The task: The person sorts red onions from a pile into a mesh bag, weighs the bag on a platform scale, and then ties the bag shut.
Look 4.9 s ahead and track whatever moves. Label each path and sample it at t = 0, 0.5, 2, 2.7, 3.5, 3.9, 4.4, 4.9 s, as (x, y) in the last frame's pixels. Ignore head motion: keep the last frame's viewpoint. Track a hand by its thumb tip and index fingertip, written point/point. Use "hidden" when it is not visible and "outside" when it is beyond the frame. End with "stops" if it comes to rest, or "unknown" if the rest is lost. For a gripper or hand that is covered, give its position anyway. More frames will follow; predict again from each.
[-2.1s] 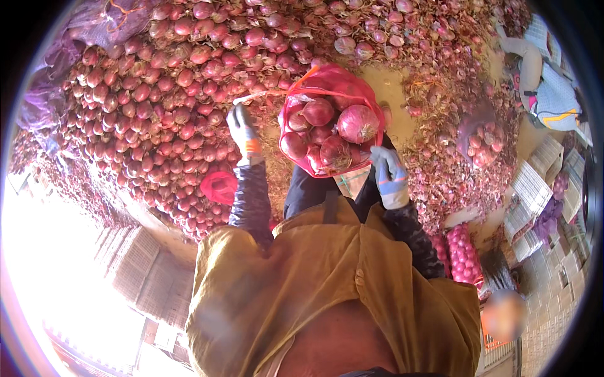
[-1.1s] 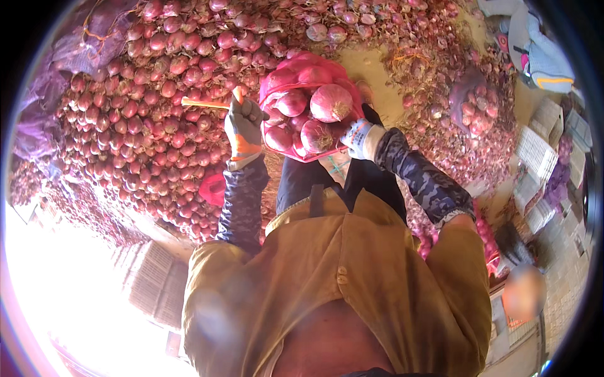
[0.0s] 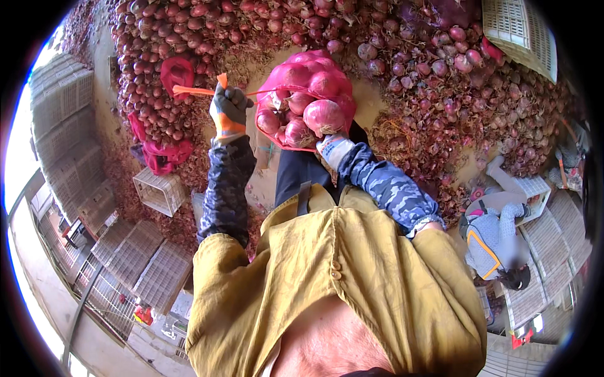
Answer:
pink mesh bag of onions: (305, 101) (299, 95) (309, 89) (306, 86) (311, 81) (311, 77) (304, 86) (306, 87)
large red onion: (323, 117) (317, 107) (311, 105) (310, 100) (322, 98) (322, 98) (322, 98) (314, 98)
left hand: (220, 80)/(227, 96) (217, 63)/(224, 81) (274, 40)/(278, 53) (250, 59)/(256, 74) (268, 26)/(267, 42) (273, 78)/(288, 69) (275, 45)/(281, 61) (278, 37)/(285, 58)
right hand: (327, 149)/(325, 145) (318, 144)/(316, 141) (322, 132)/(322, 128) (302, 128)/(308, 126) (258, 77)/(292, 47) (276, 84)/(283, 80) (295, 129)/(291, 116) (308, 141)/(312, 137)

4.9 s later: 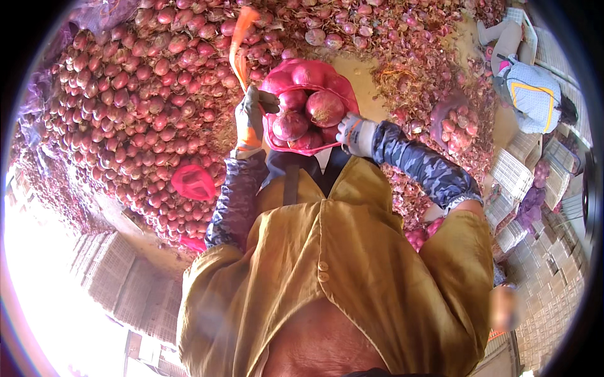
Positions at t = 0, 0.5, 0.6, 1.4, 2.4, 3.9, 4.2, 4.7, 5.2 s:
pink mesh bag of onions: (308, 106) (301, 107) (300, 109) (399, 182) (431, 215) (368, 345) (357, 353) (343, 361) (339, 349)
large red onion: (326, 108) (316, 119) (317, 124) (418, 177) (440, 218) (367, 350) (356, 356) (341, 364) (334, 351)
left hand: (249, 88)/(271, 98) (244, 107)/(259, 124) (248, 121)/(260, 138) (418, 228)/(436, 232) (440, 251)/(451, 248) (394, 354)/(403, 348) (377, 368)/(385, 364) (357, 372)/(362, 367) (335, 352)/(337, 351)
right hand: (348, 145)/(347, 138) (345, 99)/(336, 96) (311, 112)/(292, 111) (435, 138)/(429, 132) (460, 155)/(449, 149) (368, 326)/(365, 325) (363, 336)/(359, 335) (350, 346)/(348, 345) (348, 346)/(344, 344)

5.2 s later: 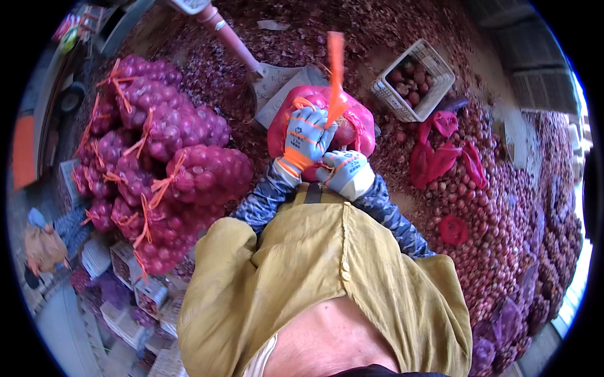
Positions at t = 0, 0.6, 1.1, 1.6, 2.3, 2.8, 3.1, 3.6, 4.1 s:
pink mesh bag of onions: (323, 124) (337, 120) (328, 122) (314, 118) (320, 110) (329, 107) (327, 114) (328, 122) (336, 119)
large red onion: (343, 133) (343, 126) (343, 120) (343, 120) (346, 116) (348, 113) (350, 113) (413, 133) (398, 171)
left hand: (336, 125)/(329, 122) (341, 103)/(333, 99) (305, 90)/(311, 87) (333, 108)/(334, 107) (358, 108)/(353, 102) (316, 80)/(324, 79) (280, 64)/(289, 70) (278, 81)/(288, 88) (312, 145)/(311, 137)
right hand: (319, 171)/(326, 166) (322, 168)/(328, 163) (356, 160)/(356, 148) (337, 147)/(335, 135) (355, 132)/(354, 127) (345, 132)/(347, 105) (341, 130)/(354, 94) (436, 147)/(412, 124) (422, 186)/(396, 161)

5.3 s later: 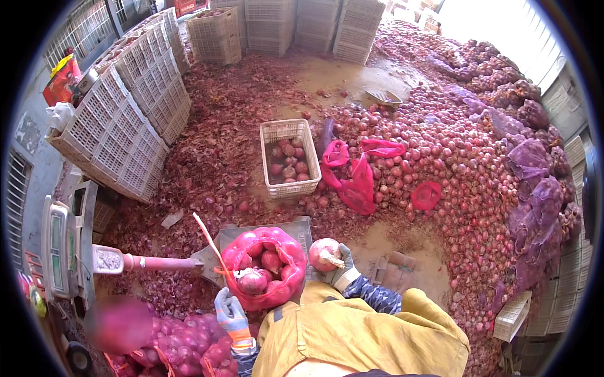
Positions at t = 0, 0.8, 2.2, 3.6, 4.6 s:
pink mesh bag of onions: (263, 268) (253, 266) (262, 266) (248, 273) (241, 281)
left hand: (232, 301)/(225, 290) (238, 290)/(230, 282) (254, 272)/(248, 262) (212, 271)/(210, 266) (210, 286)/(207, 282)

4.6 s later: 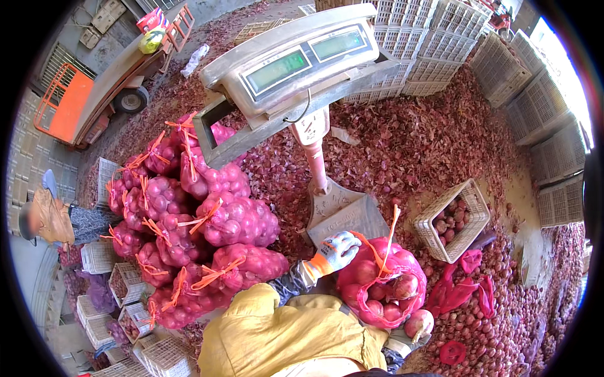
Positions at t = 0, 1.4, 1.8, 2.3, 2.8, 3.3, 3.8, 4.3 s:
pink mesh bag of onions: (381, 281) (361, 263) (374, 274) (391, 288) (392, 288) (386, 280) (352, 313) (325, 360)
large red onion: (419, 323) (486, 361) hidden hidden hidden hidden hidden hidden
left hand: (356, 249)/(358, 244) (345, 235)/(339, 219) (373, 245)/(374, 235) (381, 231)/(392, 243) (388, 277)/(406, 250) (380, 258)/(371, 274) (356, 325)/(354, 325) (323, 370)/(321, 370)
right hand: (434, 330)/(421, 313) (465, 358)/(468, 350) (400, 326)/(402, 316) (375, 292)/(398, 273) (413, 288)/(401, 284) (356, 308)/(367, 297) (363, 348)/(363, 339) (346, 373)/(341, 366)

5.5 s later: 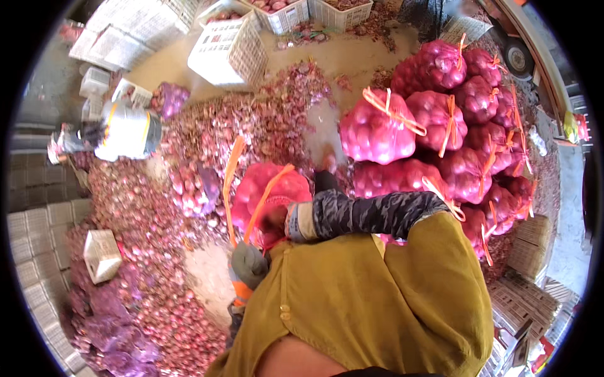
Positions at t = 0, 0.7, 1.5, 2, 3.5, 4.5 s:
pink mesh bag of onions: (271, 203) (326, 67) (348, 23) (411, 41) (438, 40) (416, 46)
left hand: (243, 235)/(247, 257) (301, 64)/(293, 77) (329, 3)/(313, 4) (407, 29)/(399, 28) (446, 32)/(439, 24) (429, 52)/(422, 47)
right hand: (297, 227)/(300, 224) (309, 116)/(317, 121) (310, 44)/(315, 51) (381, 38)/(379, 45) (421, 24)/(429, 38) (417, 31)/(410, 36)

